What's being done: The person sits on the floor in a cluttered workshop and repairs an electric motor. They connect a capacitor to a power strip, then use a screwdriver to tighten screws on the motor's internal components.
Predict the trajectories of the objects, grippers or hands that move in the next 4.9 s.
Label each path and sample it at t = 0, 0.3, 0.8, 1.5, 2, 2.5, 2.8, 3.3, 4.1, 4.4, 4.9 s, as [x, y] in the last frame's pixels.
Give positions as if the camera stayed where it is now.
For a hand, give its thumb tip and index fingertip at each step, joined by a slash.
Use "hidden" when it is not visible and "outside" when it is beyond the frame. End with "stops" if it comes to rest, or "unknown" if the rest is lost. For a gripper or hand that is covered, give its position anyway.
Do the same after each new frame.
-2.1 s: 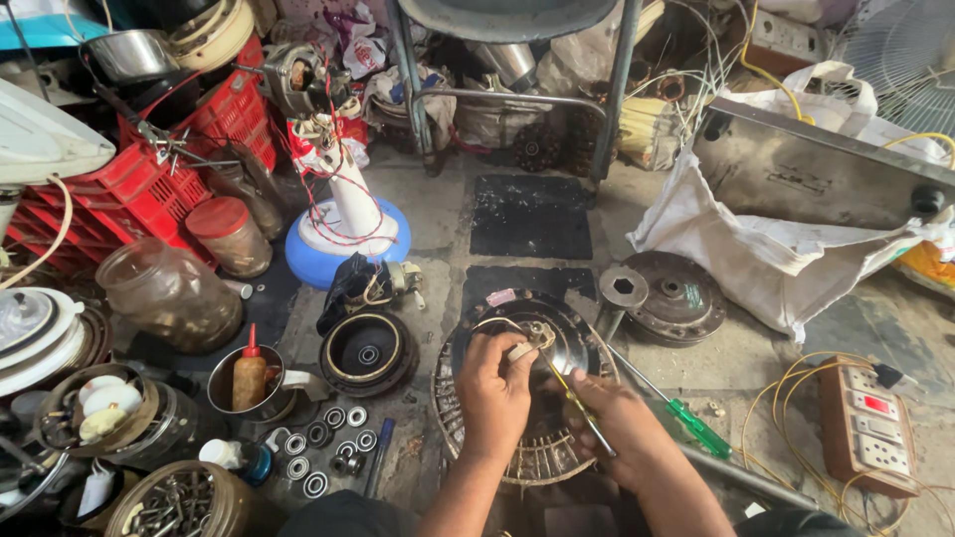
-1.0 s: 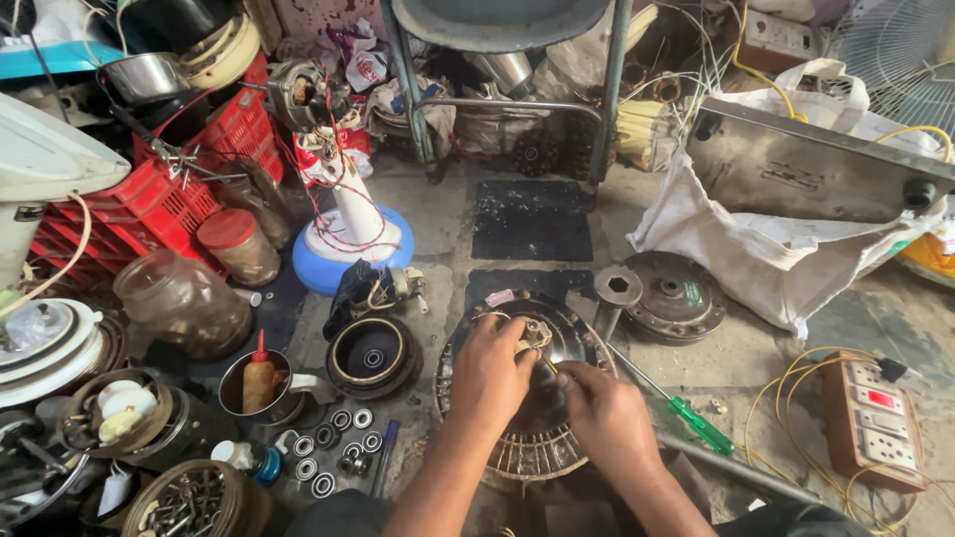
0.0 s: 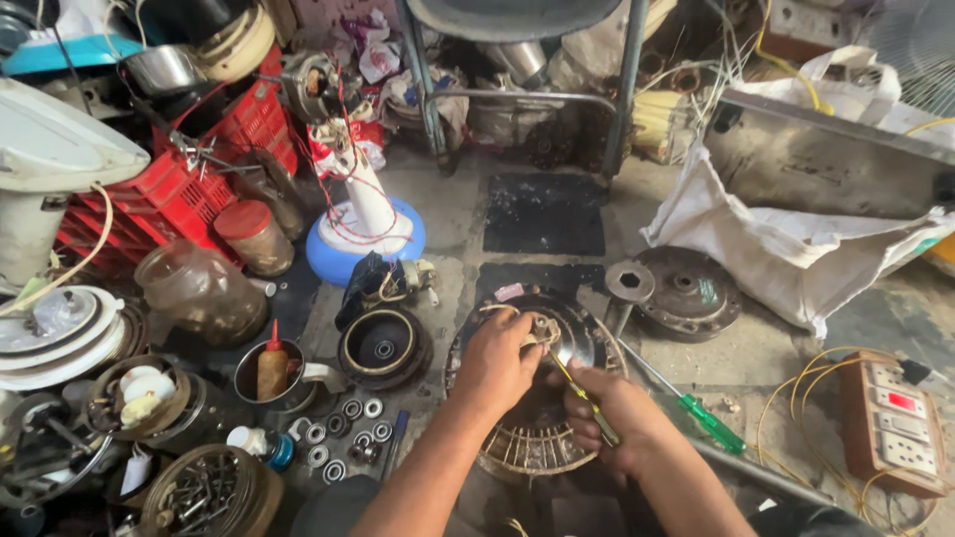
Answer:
yellow-handled screwdriver: [585, 400] [575, 370] [588, 397] [659, 449] [640, 414] [637, 420] [650, 432] [598, 490] [636, 475] [640, 466] [648, 450]
silver capacitor with yellow wires: hidden hidden hidden hidden hidden outside outside outside [351, 423] [352, 410] [471, 510]
grey capacitor with white wires: hidden hidden hidden hidden hidden outside outside outside [580, 531] outside outside
left hand: [539, 349]/[530, 317] [541, 348]/[529, 315] [541, 346]/[533, 313] [503, 327]/[512, 293] [523, 331]/[520, 308] [528, 345]/[515, 317] outside/[490, 518] outside [360, 431]/[348, 407] [372, 415]/[349, 397] [495, 529]/[481, 489]
right hand: [572, 366]/[559, 381] [565, 373]/[567, 365] [576, 360]/[555, 371] [659, 422]/[643, 426] [646, 422]/[631, 426] [647, 431]/[637, 432] [628, 442]/[627, 435] [583, 498]/[579, 481] [615, 477]/[605, 488] [589, 505]/[585, 508] [514, 468]/[521, 484]

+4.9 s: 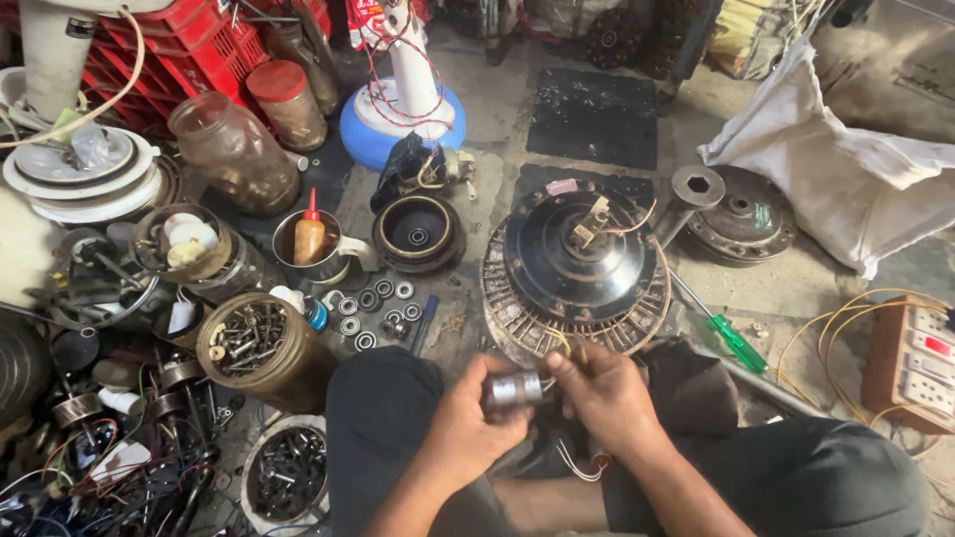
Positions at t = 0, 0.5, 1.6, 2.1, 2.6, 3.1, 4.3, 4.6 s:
yellow-handled screwdriver: [689, 361] [703, 345] [668, 222] [713, 232] [684, 273] [677, 312] [669, 316] [666, 322]
silver capacitor with yellow wires: [513, 389] [668, 290] [621, 214] [615, 214] [630, 213] [621, 208] stops
left hand: [531, 411]/[519, 375] [385, 331]/[373, 299] [589, 249]/[597, 199] [594, 255]/[588, 208] [620, 248]/[628, 218] [619, 269]/[619, 255] [622, 285]/[645, 268] [626, 289]/[649, 266]
right hand: [551, 361]/[555, 378] [723, 284]/[694, 296] [619, 216]/[635, 233] [667, 215]/[668, 218] [690, 214]/[692, 219] [689, 253]/[680, 256] [638, 294]/[639, 292] [639, 295]/[642, 296]

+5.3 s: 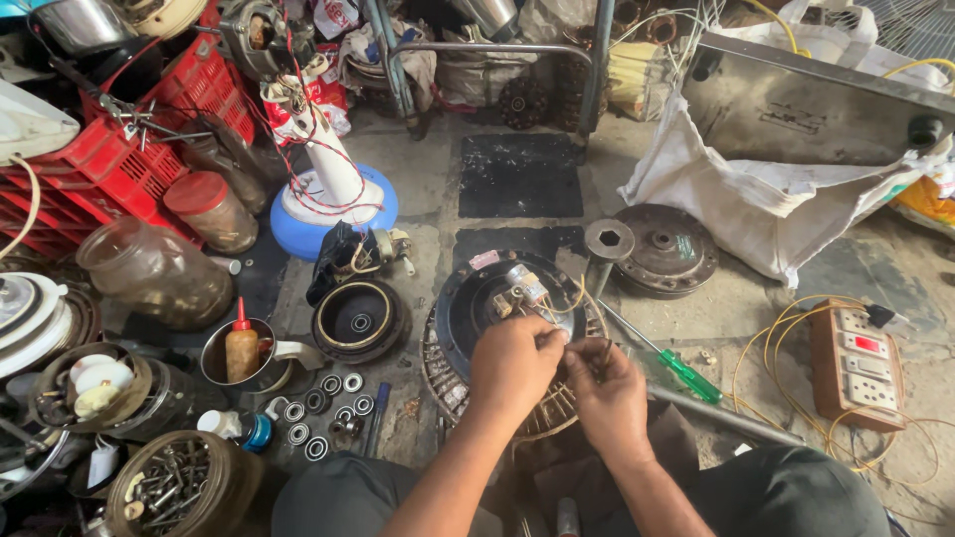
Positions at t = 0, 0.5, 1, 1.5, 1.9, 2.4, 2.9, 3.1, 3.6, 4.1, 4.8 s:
yellow-handled screwdriver: [604, 361] [601, 379] [598, 397] [595, 416] [597, 421] [599, 424] [601, 427] [602, 428] hidden hidden hidden
silver capacitor with yellow wires: [527, 283] [532, 288] [540, 291] [541, 287] [539, 287] [541, 291] [539, 288] [542, 290] [540, 289] [539, 294] [540, 298]
left hand: [560, 332]/[552, 336] [547, 344]/[541, 347] [543, 357]/[534, 341] [541, 355]/[533, 341] [542, 354]/[537, 343] [541, 359]/[538, 345] [540, 357]/[539, 343] [542, 354]/[539, 341] [540, 355]/[538, 342] [543, 353]/[534, 346] [518, 337]/[511, 334]
right hand: [567, 357]/[568, 352] [567, 354]/[571, 348] [573, 369]/[567, 352] [566, 353]/[568, 361] [581, 348]/[576, 355] [574, 362]/[573, 347] [575, 370]/[578, 354] [570, 355]/[574, 357] [574, 362]/[575, 350] [555, 355]/[561, 338] [543, 347]/[547, 334]

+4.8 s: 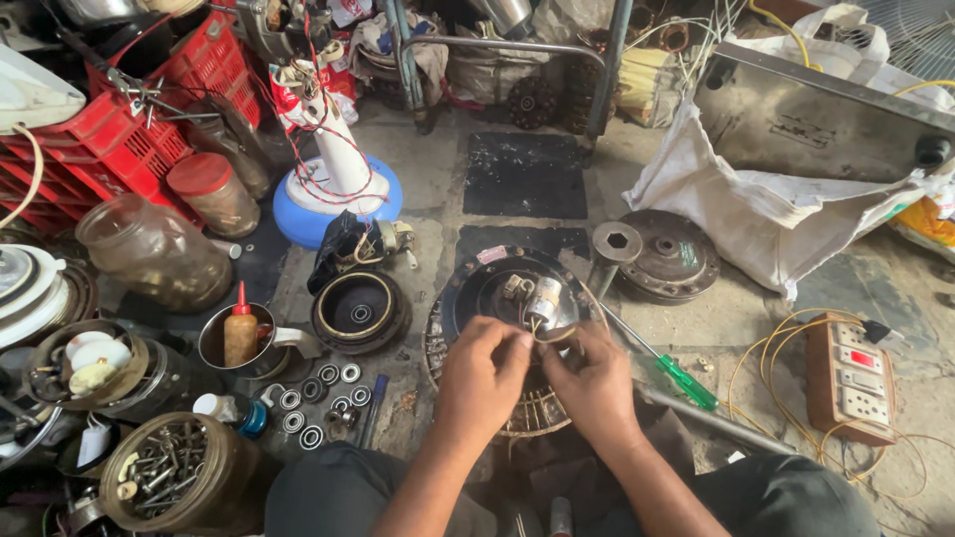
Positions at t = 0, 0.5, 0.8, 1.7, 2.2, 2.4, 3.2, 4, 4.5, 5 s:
yellow-handled screwdriver: hidden hidden hidden hidden [603, 362] [599, 364] [599, 392] [590, 392] hidden hidden
left hand: [521, 337]/[514, 335] [508, 316]/[505, 313] [504, 323]/[512, 306] [529, 328]/[540, 306] [543, 326]/[539, 310] [541, 328]/[541, 312] [541, 327]/[535, 317] [540, 342]/[547, 327] [535, 349]/[547, 331] [529, 347]/[540, 332]
right hand: [545, 349]/[549, 337] [531, 357]/[552, 317] [554, 338]/[558, 324] [560, 327]/[568, 312] [570, 317]/[569, 310] [571, 311]/[569, 306] [576, 318]/[564, 325] [576, 328]/[567, 335] [571, 337]/[574, 327] [565, 347]/[564, 329]

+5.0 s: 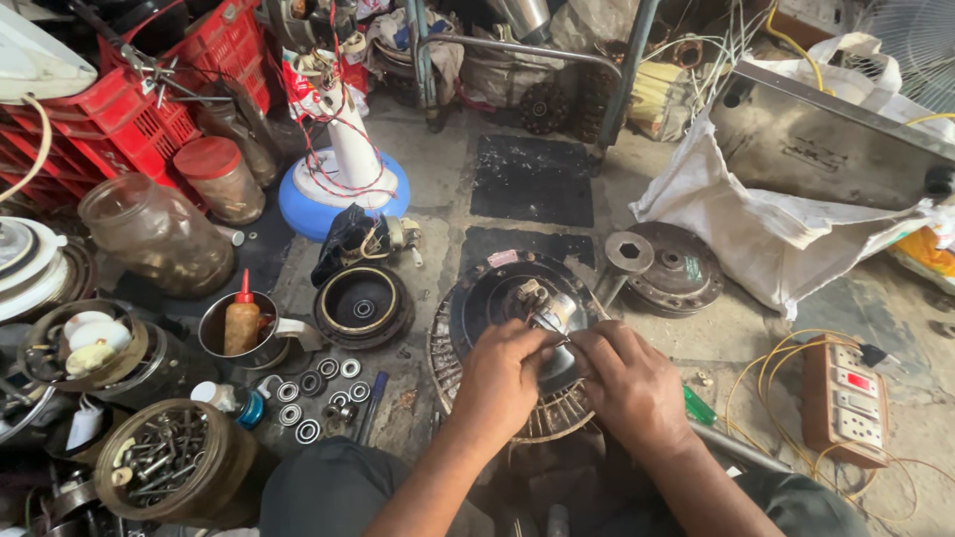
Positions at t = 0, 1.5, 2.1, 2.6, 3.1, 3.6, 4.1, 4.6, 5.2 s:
silver capacitor with yellow wires: [554, 313] [552, 315] [564, 304] [541, 284] [537, 287] [537, 287] [547, 288] [545, 288] [529, 291]
left hand: [542, 353]/[554, 339] [489, 303]/[500, 296] [495, 283]/[504, 271] [517, 313]/[522, 284] [530, 342]/[526, 331] [525, 354]/[520, 346] [524, 331]/[550, 274] [525, 334]/[543, 276] [545, 330]/[525, 276]
right hand: [578, 355]/[580, 338] [550, 334]/[573, 298] [589, 321]/[610, 293] [555, 322]/[552, 307] [548, 347]/[544, 332] [542, 350]/[543, 335] [552, 337]/[551, 331] [550, 335]/[551, 319] [565, 388]/[561, 363]

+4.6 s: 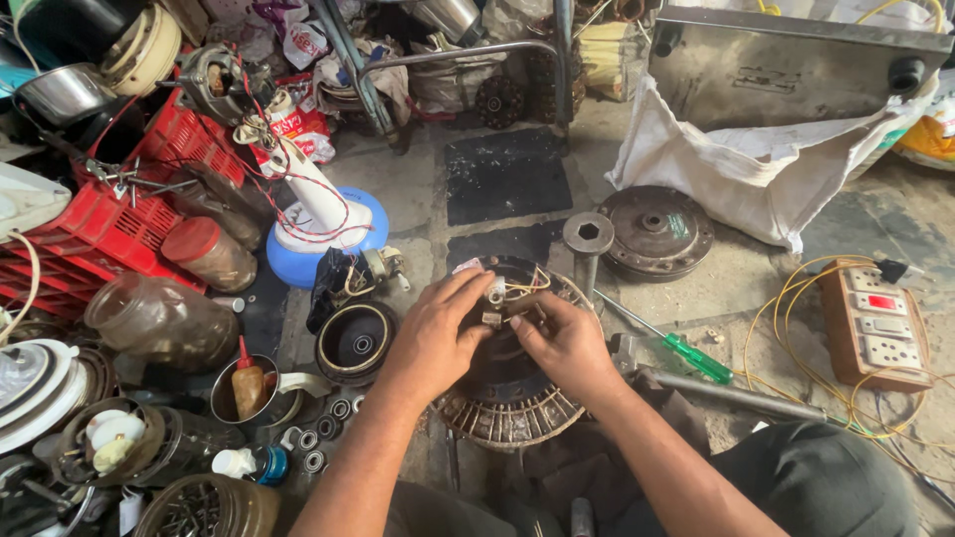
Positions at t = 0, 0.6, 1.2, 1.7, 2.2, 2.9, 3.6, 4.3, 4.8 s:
yellow-handled screwdriver: hidden [536, 355] [526, 350] [540, 358] [536, 355] [542, 358] [530, 298] [525, 304] [536, 303]
left hand: [486, 335]/[487, 274] [505, 325]/[470, 279] [507, 319]/[471, 285] [505, 321]/[471, 286] [505, 321]/[471, 286] [505, 322]/[471, 287] [504, 335]/[484, 274] [501, 332]/[483, 273] [502, 328]/[477, 265]
right hand: [517, 328]/[515, 311] [544, 376]/[540, 351] [531, 365]/[529, 341] [533, 365]/[532, 337] [535, 364]/[531, 342] [538, 367]/[540, 345] [522, 311]/[518, 297] [517, 312]/[517, 300] [531, 309]/[535, 283]

